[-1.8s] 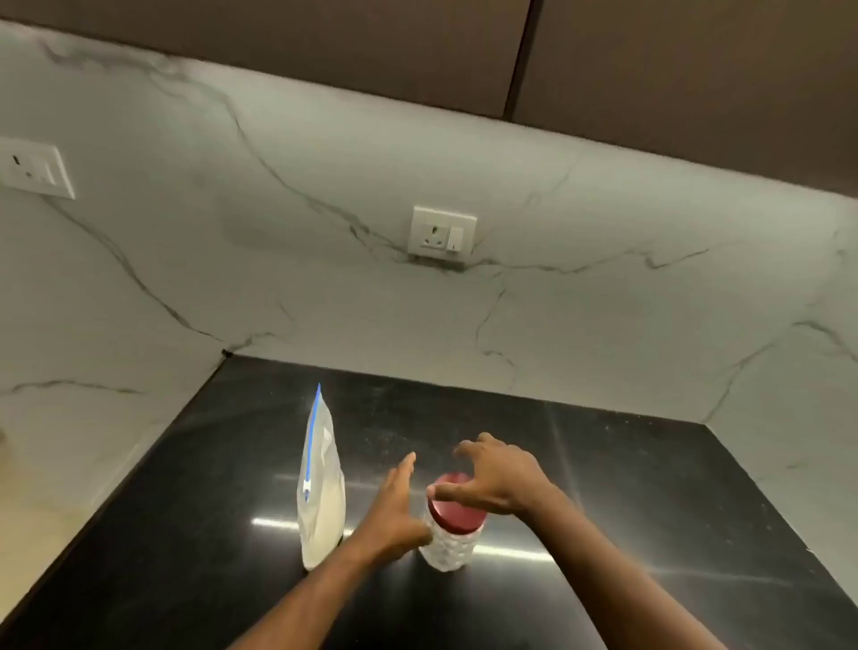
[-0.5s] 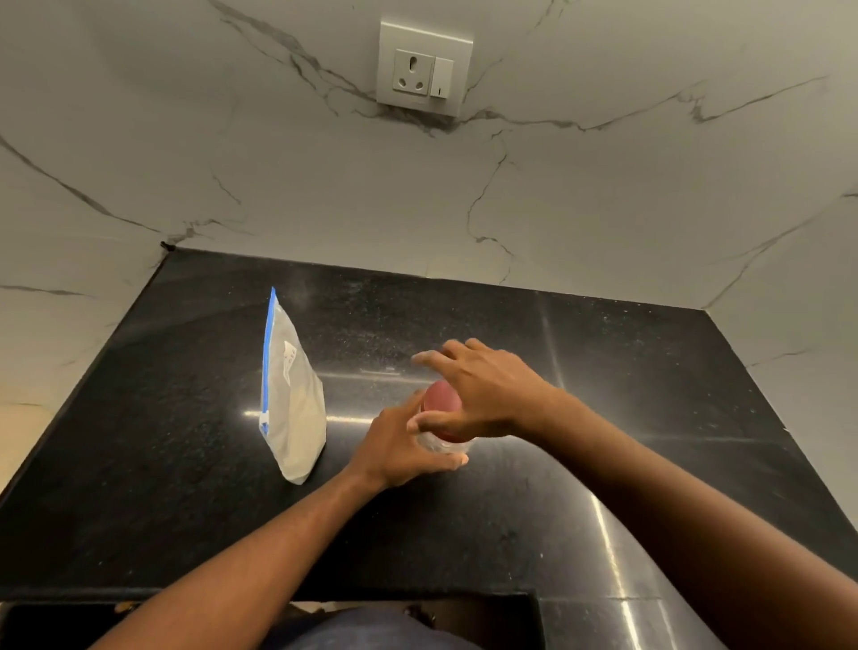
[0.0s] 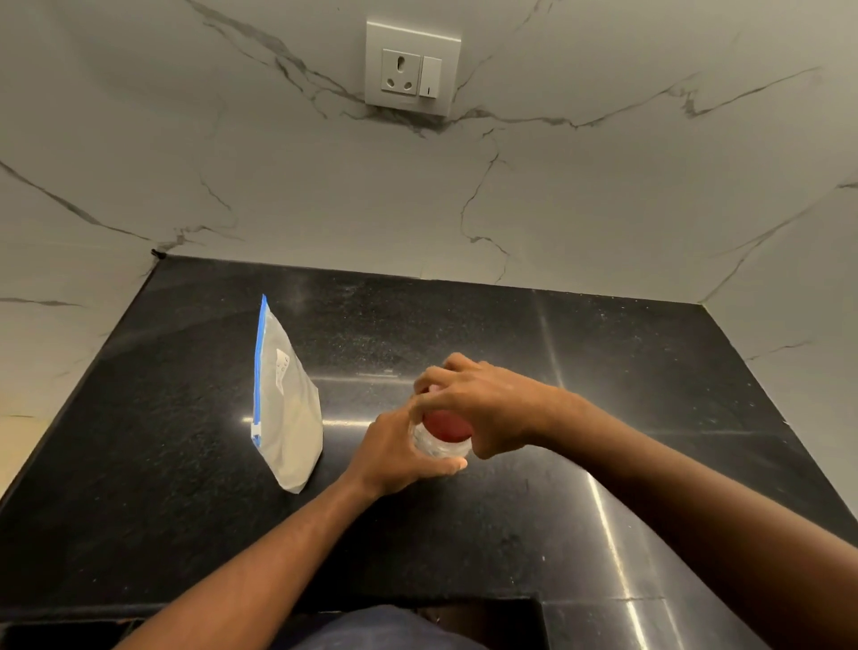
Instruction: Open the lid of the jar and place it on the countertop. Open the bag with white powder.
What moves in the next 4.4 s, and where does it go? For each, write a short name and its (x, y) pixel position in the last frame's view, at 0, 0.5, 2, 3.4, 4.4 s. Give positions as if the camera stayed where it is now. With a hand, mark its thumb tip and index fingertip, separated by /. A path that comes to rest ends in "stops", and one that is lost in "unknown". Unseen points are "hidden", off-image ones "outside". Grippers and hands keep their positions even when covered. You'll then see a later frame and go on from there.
red jar lid: (448, 415) (522, 417) (513, 427) stops
left hand: (467, 466)/(448, 408) (469, 456)/(438, 391) (250, 457)/(237, 435) (242, 358)/(257, 369) (218, 356)/(219, 353)
right hand: (467, 448)/(405, 409) (504, 431)/(534, 433) (248, 421)/(202, 426) (262, 353)/(259, 364) (313, 352)/(320, 369)

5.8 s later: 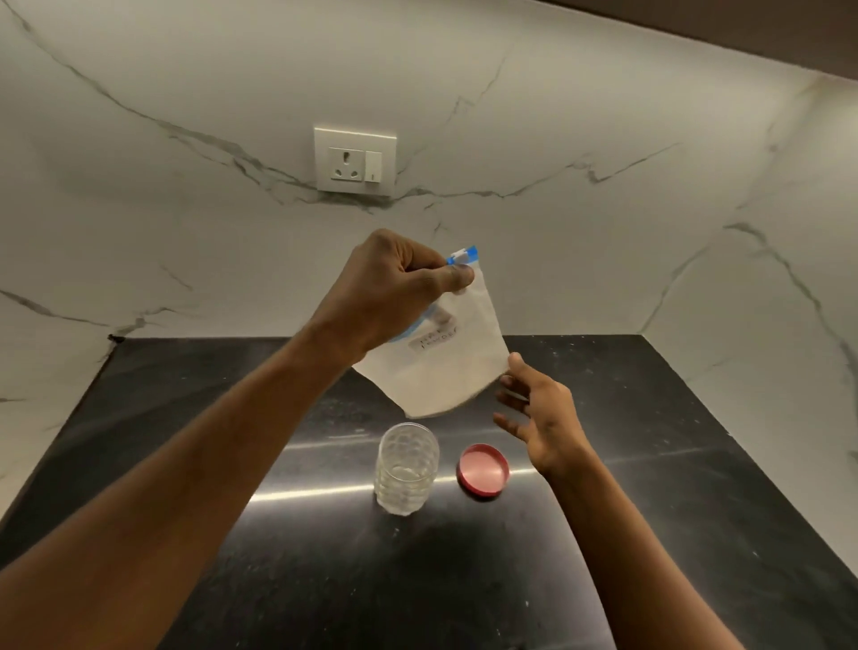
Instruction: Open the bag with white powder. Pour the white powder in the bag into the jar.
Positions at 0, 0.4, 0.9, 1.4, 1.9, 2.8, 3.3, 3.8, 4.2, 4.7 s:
translucent bag with blue zipper: (436, 342) (487, 371) (496, 402) (481, 398) (478, 397) (470, 402) (465, 397) stops
left hand: (466, 270)/(461, 292) (486, 311)/(482, 330) (420, 382)/(425, 386) (393, 390)/(403, 385) (389, 403)/(398, 392) (388, 406)/(398, 390) stops
right hand: (513, 357)/(501, 371) (575, 373)/(559, 376) (584, 361)/(574, 365) (563, 342)/(555, 353) (552, 336)/(550, 353) (539, 335)/(544, 340) (532, 334)/(539, 336) (528, 330)/(534, 334) (525, 330)/(531, 334) (514, 337)/(522, 338)

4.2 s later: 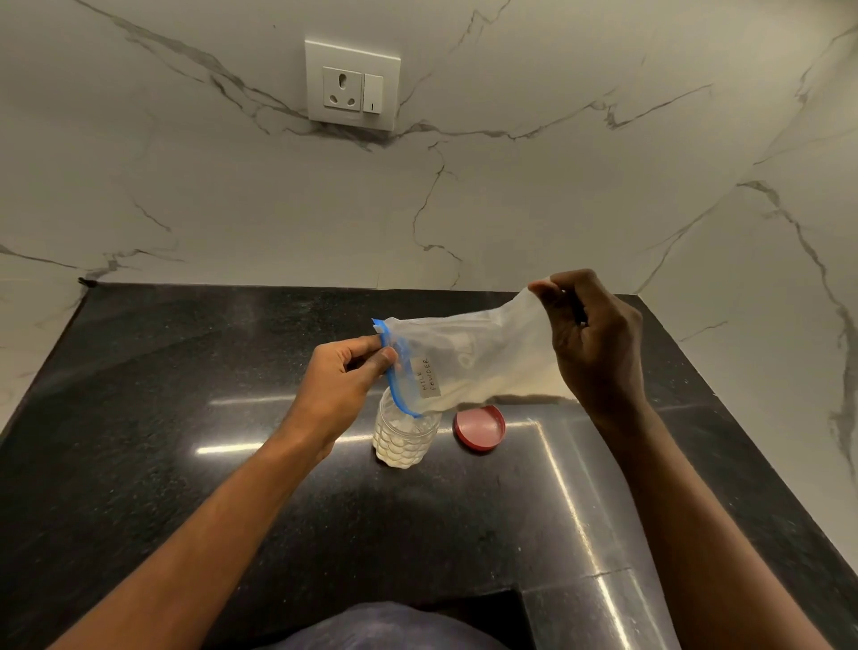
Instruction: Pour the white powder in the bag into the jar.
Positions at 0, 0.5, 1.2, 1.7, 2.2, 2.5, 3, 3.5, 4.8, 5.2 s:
right hand: (546, 286)/(550, 291) (534, 294)/(539, 295) (542, 286)/(546, 292) (532, 285)/(538, 289) (541, 276)/(545, 280) (550, 271)/(551, 277) (559, 272)/(559, 279) (559, 266)/(561, 273) (547, 274)/(551, 281) (551, 273)/(554, 281)

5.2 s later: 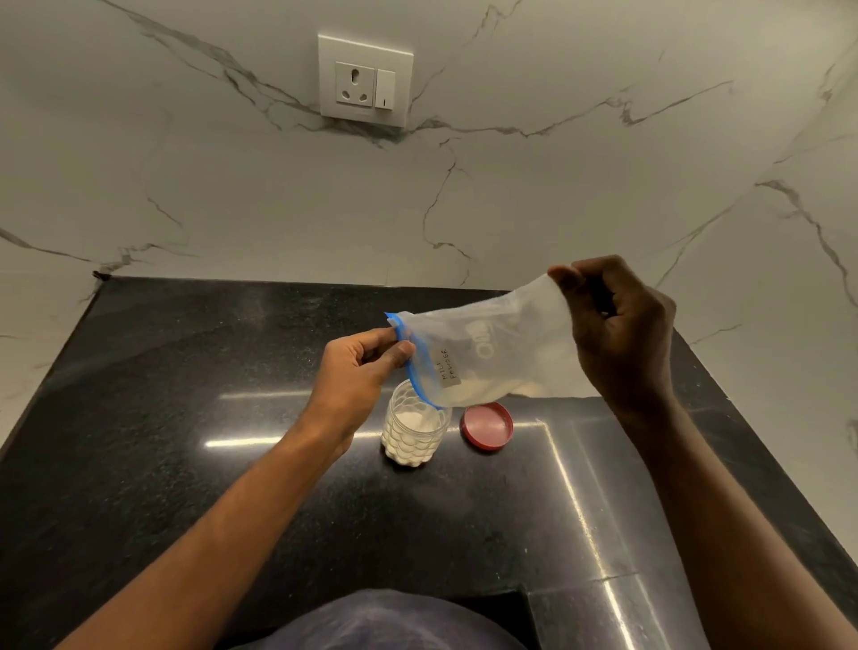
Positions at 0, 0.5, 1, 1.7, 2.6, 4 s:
left hand: (401, 348)/(408, 331) (401, 347)/(408, 329) (417, 346)/(413, 349) (415, 366)/(406, 343) (405, 373)/(399, 342) (408, 365)/(403, 341)
right hand: (565, 272)/(567, 280) (570, 271)/(571, 282) (576, 319)/(570, 321) (537, 375)/(531, 370) (545, 350)/(543, 341) (549, 340)/(551, 331)

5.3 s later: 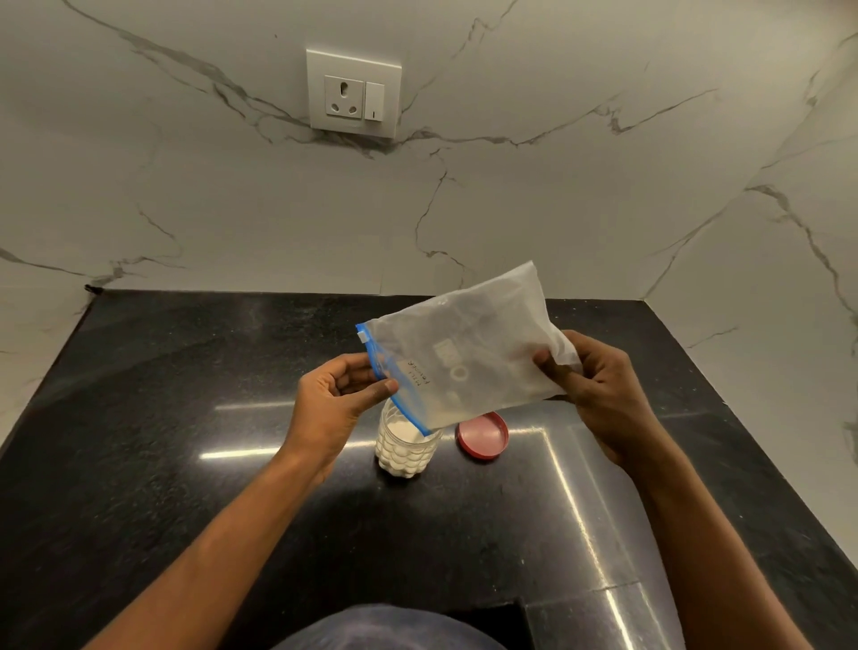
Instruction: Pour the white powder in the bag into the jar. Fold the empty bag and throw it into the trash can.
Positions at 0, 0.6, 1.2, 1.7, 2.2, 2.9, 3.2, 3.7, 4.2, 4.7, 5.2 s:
translucent bag with blue zipper: (466, 350) (450, 348) (444, 351) (457, 355) (463, 364) (451, 353) (461, 354) (454, 317) (440, 315) (439, 352) (464, 335)
left hand: (393, 387)/(386, 361) (382, 390)/(373, 362) (380, 394)/(371, 365) (392, 403)/(380, 365) (395, 401)/(385, 362) (388, 399)/(380, 367) (386, 392)/(376, 359) (398, 254)/(406, 261) (429, 258)/(437, 243) (448, 239)/(456, 235) (399, 257)/(409, 262)
right hand: (542, 355)/(530, 339) (546, 361)/(535, 349) (536, 364)/(524, 350) (502, 367)/(520, 296) (515, 333)/(523, 338) (516, 352)/(515, 351) (530, 342)/(541, 336) (486, 399)/(506, 346) (494, 251)/(496, 227) (461, 246)/(457, 244) (518, 234)/(516, 230)

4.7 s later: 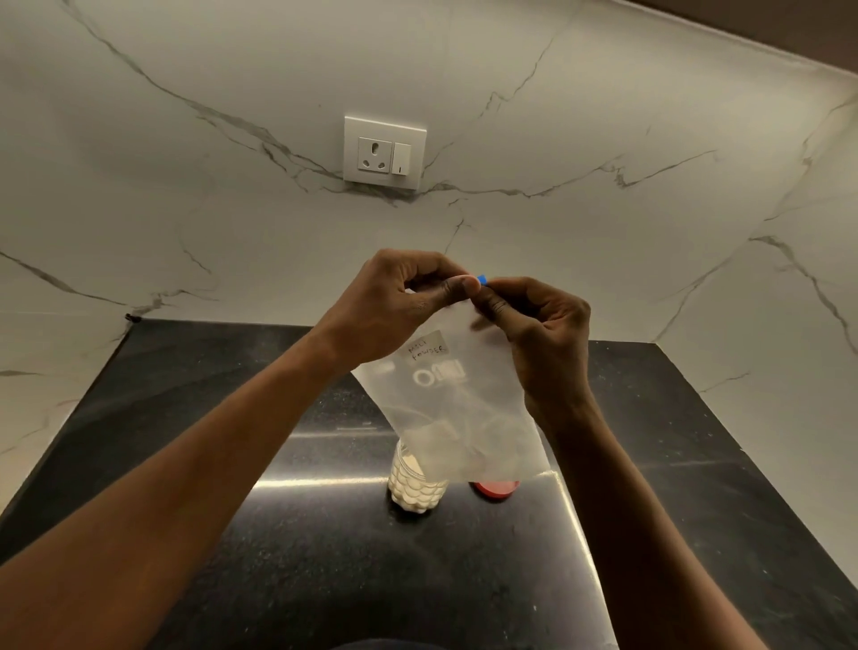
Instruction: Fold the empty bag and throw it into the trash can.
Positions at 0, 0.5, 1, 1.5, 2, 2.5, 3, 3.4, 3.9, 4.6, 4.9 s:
translucent bag with blue zipper: (456, 386) (480, 371) (483, 368) (440, 355) (461, 348) (430, 368) (440, 394) (421, 411) (413, 394) (426, 410) (431, 403)
left hand: (467, 282)/(473, 280) (422, 298)/(430, 302) (402, 299)/(408, 286) (412, 348)/(421, 343) (379, 371)/(402, 348) (403, 353)/(409, 349) (417, 377)/(422, 372) (413, 377)/(428, 384) (402, 368)/(412, 361) (417, 410)/(424, 379) (408, 387)/(429, 375)
right hand: (478, 289)/(474, 288) (530, 280)/(528, 276) (553, 281)/(552, 280) (477, 358)/(478, 335) (520, 375)/(507, 360) (501, 377)/(475, 374) (458, 377)/(472, 354) (427, 413)/(439, 364) (419, 438)/(438, 357) (468, 407)/(451, 391) (479, 403)/(455, 404)

